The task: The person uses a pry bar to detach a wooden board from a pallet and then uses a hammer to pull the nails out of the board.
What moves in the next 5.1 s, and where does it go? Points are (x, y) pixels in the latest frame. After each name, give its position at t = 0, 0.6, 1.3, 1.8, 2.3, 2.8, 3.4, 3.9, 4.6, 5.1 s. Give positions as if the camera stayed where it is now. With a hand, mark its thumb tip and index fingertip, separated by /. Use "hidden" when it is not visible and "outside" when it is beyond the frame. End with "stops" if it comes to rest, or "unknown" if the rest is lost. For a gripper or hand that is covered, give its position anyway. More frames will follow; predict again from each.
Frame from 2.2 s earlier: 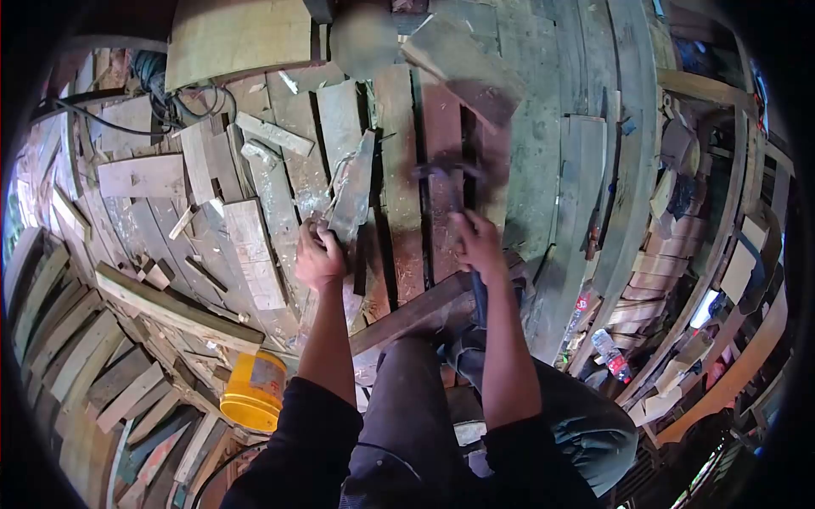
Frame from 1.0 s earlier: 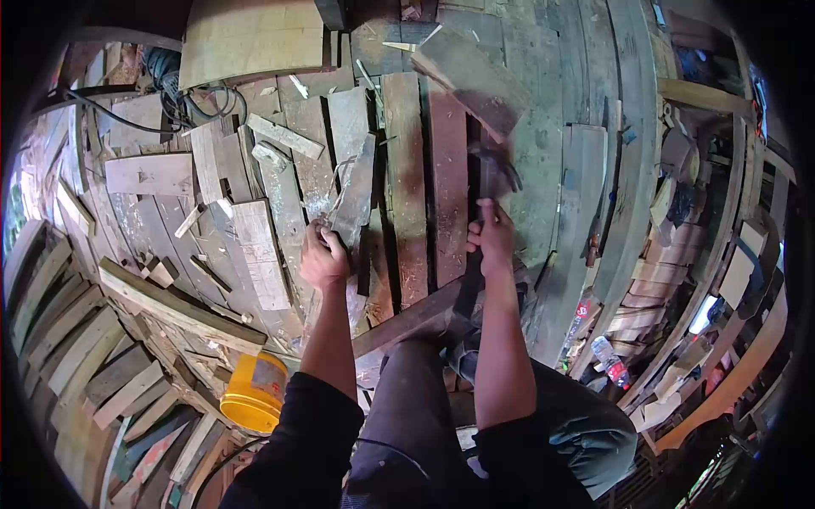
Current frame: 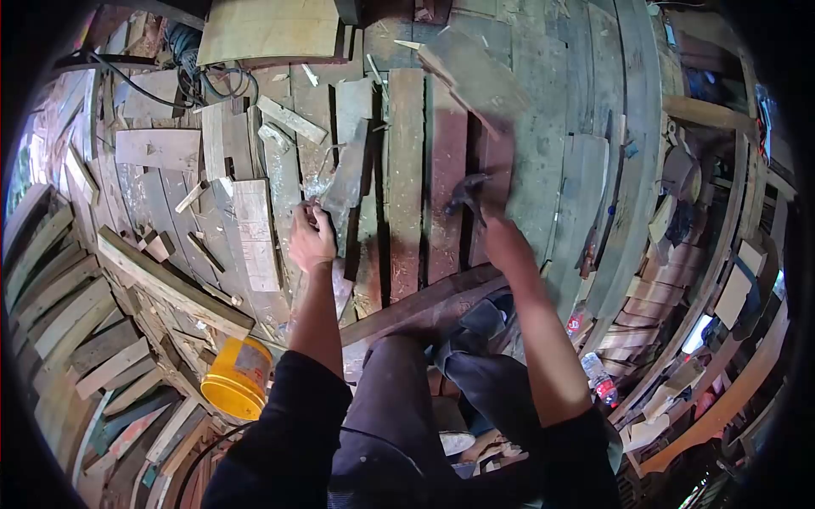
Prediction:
claw hammer with dark handle: (486, 227) (484, 242) (482, 246) (494, 249) (466, 221) (459, 199) (447, 193) (461, 209) (489, 237) (491, 225)
weathered board with peeling white paint: (341, 206) (331, 224) (385, 220) (384, 227) (378, 233) (380, 228) (375, 229) (388, 233) (403, 238) (407, 232)
left hand: (318, 208)/(308, 205) (346, 239)/(313, 200) (397, 250)/(352, 210) (396, 247)/(355, 220) (397, 247)/(352, 221) (385, 242)/(353, 220) (381, 242)/(353, 219) (397, 248)/(369, 222) (423, 255)/(393, 227) (399, 273)/(371, 240)
right hand: (485, 227)/(484, 207) (489, 250)/(493, 226) (480, 250)/(488, 224) (517, 268)/(498, 236) (475, 234)/(449, 218) (467, 212)/(446, 206) (456, 204)/(440, 194) (470, 214)/(469, 198) (494, 242)/(498, 233) (492, 227)/(494, 217)

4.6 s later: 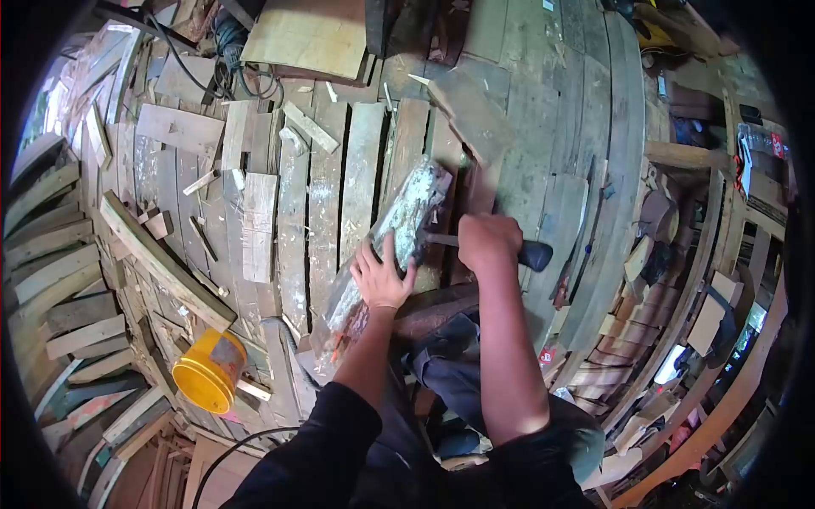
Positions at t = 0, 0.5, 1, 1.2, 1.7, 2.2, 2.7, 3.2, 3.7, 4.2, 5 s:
claw hammer with dark handle: (469, 243) (471, 235) (478, 213) (458, 226) (467, 202) (463, 191) (463, 213) (461, 212) (459, 197) (459, 191) (449, 189)
weathered board with peeling white paint: (393, 242) (397, 237) (393, 232) (392, 228) (388, 233) (383, 238) (369, 258) (370, 257) (372, 256) (371, 258) (366, 262)
left hand: (409, 259)/(386, 231) (385, 274)/(366, 239) (379, 276)/(368, 239) (370, 271)/(360, 235) (369, 270)/(357, 236) (370, 272)/(357, 238) (354, 332)/(338, 296) stops
right hand: (472, 247)/(476, 241) (472, 236)/(474, 229) (486, 224)/(488, 216) (458, 217)/(460, 223) (480, 217)/(492, 204) (480, 206)/(482, 191) (476, 230)/(487, 219) (486, 222)/(493, 211) (486, 195)/(482, 181) (479, 182)/(476, 174) (484, 186)/(483, 172)

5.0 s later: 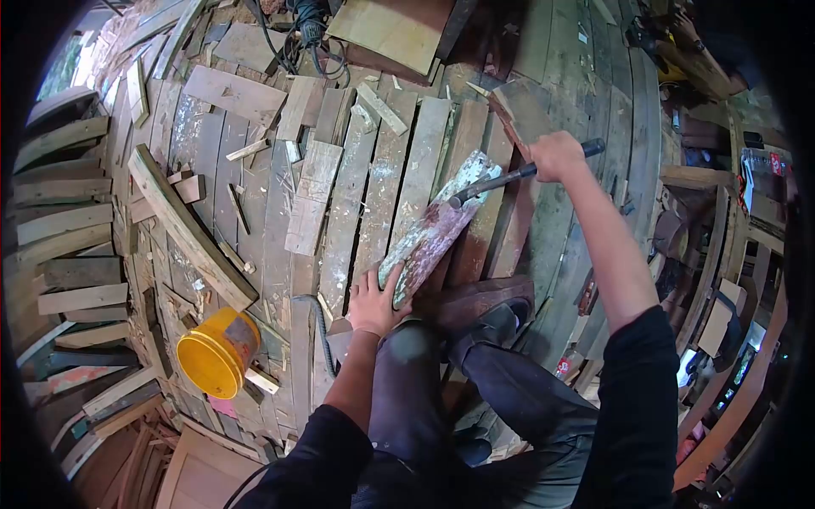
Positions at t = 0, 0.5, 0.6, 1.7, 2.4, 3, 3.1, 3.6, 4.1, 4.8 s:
claw hammer with dark handle: (516, 174) (500, 212) (501, 217) (524, 182) (517, 188) (548, 230) (540, 214) (538, 215) (536, 220) (537, 241)
weathered board with peeling white paint: (430, 235) (429, 241) (426, 239) (430, 231) (427, 235) (447, 250) (439, 242) (442, 244) (443, 228) (456, 228)
left hand: (407, 308)/(400, 262) (407, 304)/(395, 262) (407, 308)/(393, 262) (404, 302)/(394, 259) (403, 308)/(395, 261) (415, 312)/(412, 271) (414, 311)/(407, 269) (414, 308)/(411, 270) (415, 299)/(388, 248) (297, 384)/(304, 341)
right hand: (547, 173)/(545, 163) (514, 212)/(516, 212) (510, 219)/(513, 218) (554, 165)/(552, 164) (543, 172)/(544, 174) (579, 225)/(577, 228) (570, 209)/(568, 212) (565, 208)/(563, 208) (562, 219)/(559, 223) (544, 253)/(531, 247)

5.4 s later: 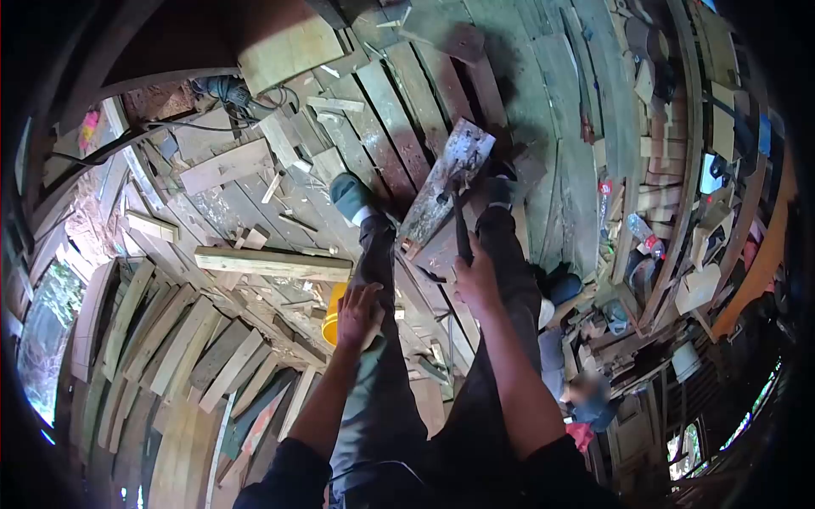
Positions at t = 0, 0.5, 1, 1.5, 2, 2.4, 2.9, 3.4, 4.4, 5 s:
claw hammer with dark handle: (461, 229) (436, 257) (505, 209) (520, 163) (540, 146) (534, 181) (533, 168) (551, 174) (554, 171) (544, 178)
weathered board with peeling white paint: (444, 187) (430, 208) (454, 179) (458, 172) (457, 170) (456, 174) (465, 178) stops
left hand: (379, 308)/(379, 287) (429, 285)/(410, 268) (399, 303)/(397, 283) (388, 309)/(387, 295) (397, 300)/(397, 286) (402, 303)/(399, 287) (402, 303)/(400, 289) (408, 305)/(405, 290) stops
right hand: (458, 260)/(471, 234) (424, 312)/(443, 287) (505, 223)/(506, 215) (526, 170)/(534, 168) (549, 161)/(547, 156) (546, 191)/(556, 190) (547, 184)/(551, 186) (561, 181)/(569, 190) (567, 188)/(568, 190) (550, 198)/(558, 202)

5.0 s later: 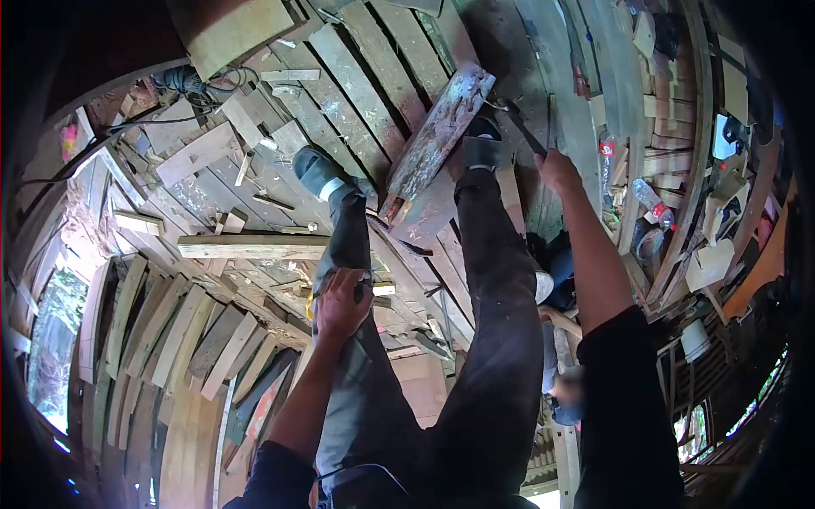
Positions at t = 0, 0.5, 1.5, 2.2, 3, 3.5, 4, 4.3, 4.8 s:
claw hammer with dark handle: (527, 132) (534, 128) (533, 135) (534, 132) (530, 131) (542, 123) (542, 95) (541, 100) (542, 120)
right hand: (536, 156)/(547, 160) (546, 149)/(556, 150) (546, 153)/(557, 153) (547, 150)/(557, 149) (542, 146)/(549, 145) (556, 134)/(555, 131) (562, 111)/(563, 106) (561, 118)/(560, 103) (561, 137)/(562, 128)

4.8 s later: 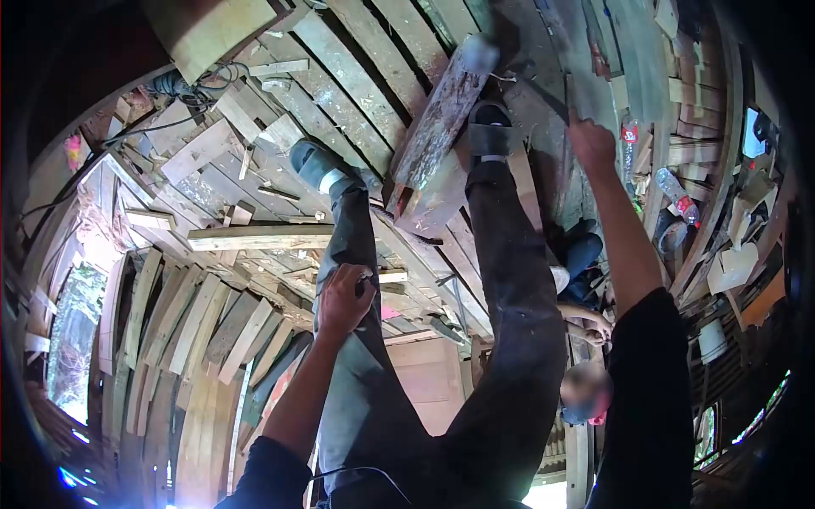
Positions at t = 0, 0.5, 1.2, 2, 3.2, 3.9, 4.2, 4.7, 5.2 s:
claw hammer with dark handle: (554, 104) (558, 95) (555, 104) (532, 116) (526, 96) (503, 101) (528, 105) (531, 109) (525, 112)
left hand: (368, 284)/(365, 272) (368, 284)/(365, 273) (368, 285)/(367, 274) (363, 287)/(361, 276) (352, 287)/(349, 275) (350, 284)/(348, 273) (350, 286)/(348, 275) stops
right hand: (576, 124)/(578, 113) (576, 119)/(580, 108) (564, 124)/(572, 117) (539, 116)/(521, 123) (522, 112)/(521, 125) (524, 137)/(529, 138) (524, 124)/(529, 142) (527, 127)/(526, 138) (514, 133)/(524, 151)

